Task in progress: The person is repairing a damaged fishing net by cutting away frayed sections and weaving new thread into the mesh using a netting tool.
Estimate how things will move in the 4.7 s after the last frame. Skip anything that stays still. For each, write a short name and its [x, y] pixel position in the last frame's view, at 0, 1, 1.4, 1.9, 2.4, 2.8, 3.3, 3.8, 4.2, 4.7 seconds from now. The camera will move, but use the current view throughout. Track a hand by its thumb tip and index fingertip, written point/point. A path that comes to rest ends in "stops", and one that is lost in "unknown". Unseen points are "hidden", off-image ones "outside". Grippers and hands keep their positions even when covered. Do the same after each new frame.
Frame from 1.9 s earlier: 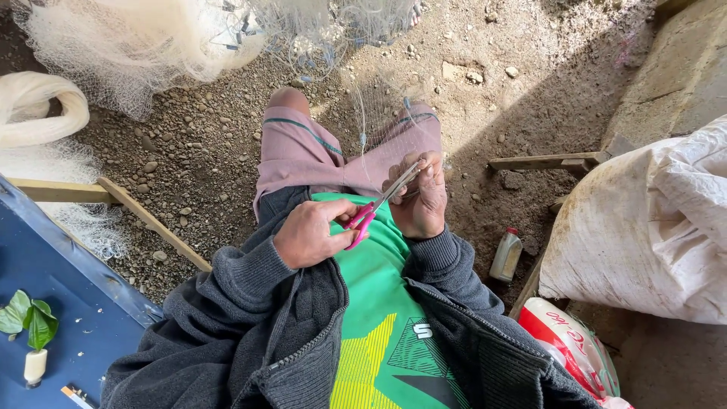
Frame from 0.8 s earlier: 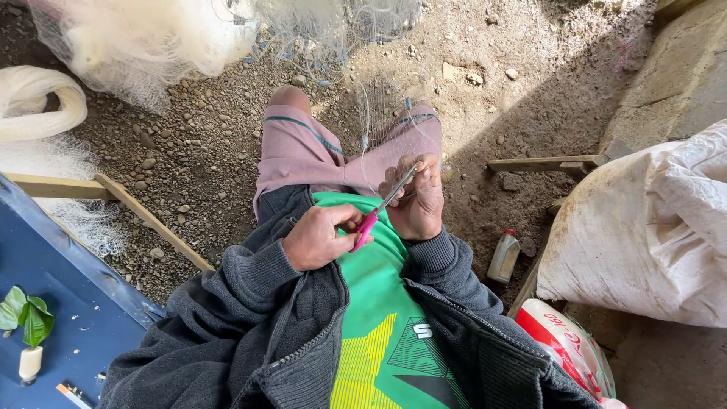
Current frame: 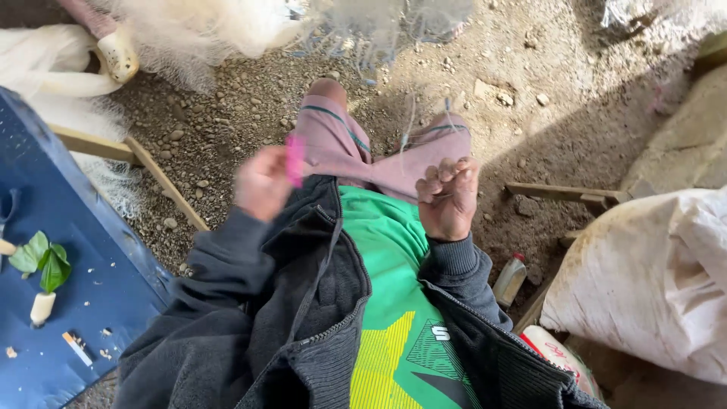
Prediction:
pink-handled scissors: [295, 159] [120, 245] [58, 276] stops
white fishing net with weighted line: [429, 142] [446, 139] stops
left hand: [303, 169]/[295, 156] [14, 226]/[22, 215] [245, 112]/[243, 109] [335, 167]/[336, 163] [334, 167]/[335, 162] [333, 166]/[335, 162] stops
right hand: [467, 170]/[461, 168] [483, 162]/[479, 162] [488, 162]/[483, 158] [486, 163]/[482, 158] [485, 164]/[480, 161] [485, 165]/[480, 161] [486, 164]/[481, 160] [485, 164]/[480, 159] [482, 161]/[476, 158] [480, 160]/[474, 156]

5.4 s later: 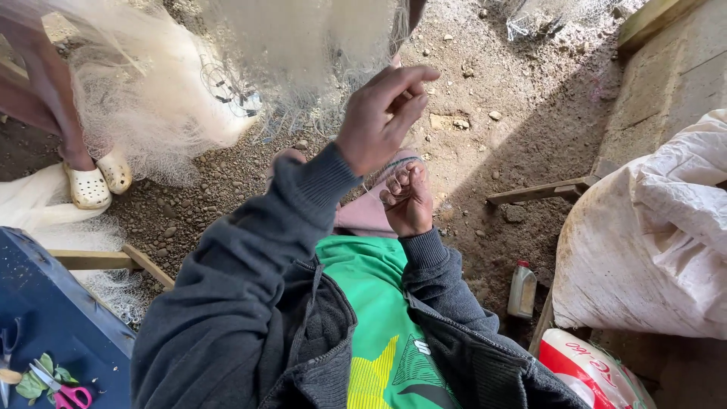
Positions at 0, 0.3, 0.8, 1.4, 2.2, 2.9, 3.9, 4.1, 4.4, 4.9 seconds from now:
yellow netting needle: hidden [496, 11] [473, 34] [300, 217] [311, 224] [321, 223] [352, 204] [372, 203] [378, 208] [378, 205]
white fishing net with weighted line: [392, 176] [394, 178] [392, 176] [376, 167] [365, 174] [372, 178] [397, 174] stops
left hand: [422, 99]/[434, 76] [462, 60]/outside [473, 34]/[477, 30] [319, 198]/[327, 202] [324, 200]/[325, 204] [339, 203]/[339, 207] [349, 197]/[364, 201] [369, 204]/[374, 199] [375, 212]/[381, 207] [375, 208]/[380, 204]
right hand: [413, 170]/[412, 171] [415, 169]/[411, 170] [411, 166]/[407, 169] [395, 184]/[391, 181] [397, 186]/[392, 184] [414, 194]/[397, 195] [431, 192]/[427, 190] [431, 191]/[425, 191] [428, 192]/[423, 192] [422, 192]/[418, 192]

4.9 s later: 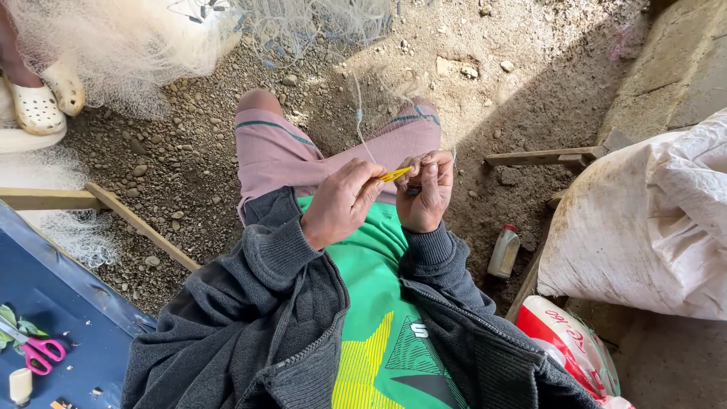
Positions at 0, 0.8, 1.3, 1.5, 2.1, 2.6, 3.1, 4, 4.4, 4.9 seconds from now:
yellow netting needle: [386, 177] [390, 177] [400, 164] [404, 165] [354, 176] [350, 158] [345, 147] [329, 64] [313, 46] [306, 28]
left hand: [382, 179]/[388, 175] [389, 178]/[393, 161] [395, 175]/[400, 144] [406, 172]/[411, 146] [367, 178]/[375, 168] [354, 163]/[362, 155] [351, 152]/[356, 146] [337, 74]/[338, 61] [320, 56]/[321, 42] [314, 43]/[320, 26]
right hand: [435, 163]/[429, 162] [422, 163]/[417, 160] [412, 161]/[409, 160] [409, 161]/[405, 158] [422, 163]/[417, 160] [416, 180]/[404, 166] [407, 178]/[400, 177] [421, 201]/[413, 195] [418, 197]/[417, 192] [424, 186]/[423, 184]

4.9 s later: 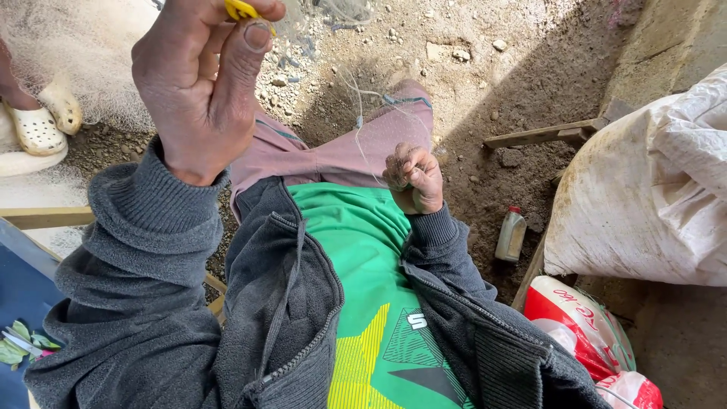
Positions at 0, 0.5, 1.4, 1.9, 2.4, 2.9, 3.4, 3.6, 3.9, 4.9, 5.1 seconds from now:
yellow netting needle: [247, 14] [346, 150] [360, 150] [375, 156] [422, 241] [369, 210] [358, 179] [347, 172] [312, 194] [350, 216] [352, 222]
left hand: [255, 28]/[263, 11] [356, 152]/[370, 151] [375, 159]/[387, 152] [395, 180]/[410, 154] [428, 263]/[432, 269] [368, 194]/[360, 159] [358, 171]/[362, 143] [343, 175]/[349, 161] [291, 192]/[304, 186] [365, 208]/[376, 190] [366, 213]/[378, 200]
right hand: [409, 173]/[408, 171] [411, 165]/[407, 165] [391, 167]/[392, 166] [377, 171]/[385, 169] [383, 162]/[387, 161] [388, 164]/[388, 162] [388, 168]/[389, 167] [387, 167]/[388, 166] [383, 169]/[384, 168] stops

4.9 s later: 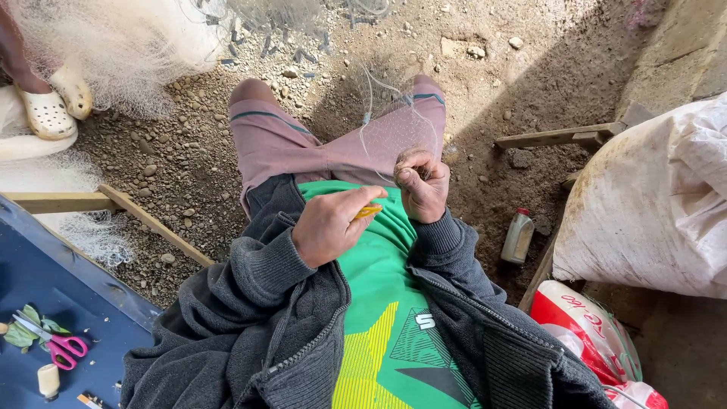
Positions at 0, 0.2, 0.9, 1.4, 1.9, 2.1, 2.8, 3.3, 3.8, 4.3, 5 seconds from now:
yellow netting needle: [363, 212] [365, 219] [350, 225] [335, 170] [322, 165] [326, 163] [370, 191] [350, 164] [361, 155] [376, 155] [412, 234]
left hand: [379, 206]/[390, 187] [380, 210]/[392, 197] [365, 212]/[381, 206] [360, 173]/[370, 175] [349, 165]/[363, 166] [352, 163]/[364, 163] [398, 198]/[400, 167] [378, 167]/[381, 165] [383, 160]/[390, 164] [386, 169]/[403, 163] [411, 252]/[424, 254]

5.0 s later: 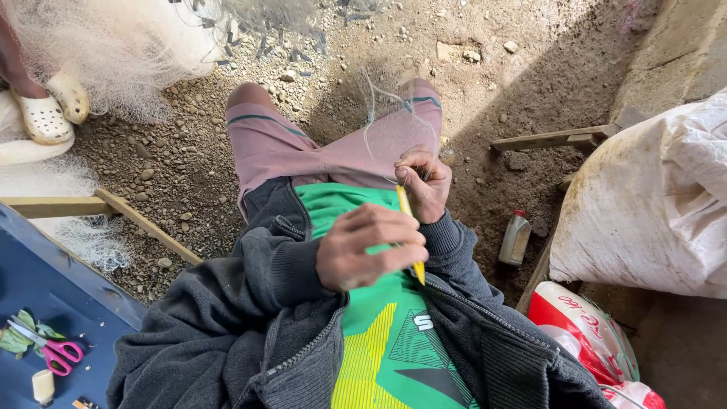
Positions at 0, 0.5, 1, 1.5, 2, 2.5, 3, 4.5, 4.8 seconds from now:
yellow netting needle: [411, 234] [379, 209] [382, 172] [355, 191] [304, 168] [361, 194] [358, 199] [336, 214] [331, 218]
white fishing net with weighted line: [401, 134] [396, 132] [391, 133] [391, 135] [393, 138] [393, 139] stops
left hand: [411, 252]/[423, 254] [376, 194]/[367, 156] [380, 178]/[376, 138] [351, 196]/[355, 186] [319, 180]/[325, 168] [379, 181]/[385, 175] [377, 190]/[381, 190] [371, 211]/[377, 204] [364, 214]/[373, 208]
right hand: [397, 167]/[399, 163] [402, 165]/[401, 163] [396, 169]/[396, 166] [395, 169]/[395, 167] [393, 171]/[394, 169] [389, 178]/[390, 172] [386, 183]/[387, 176] stops

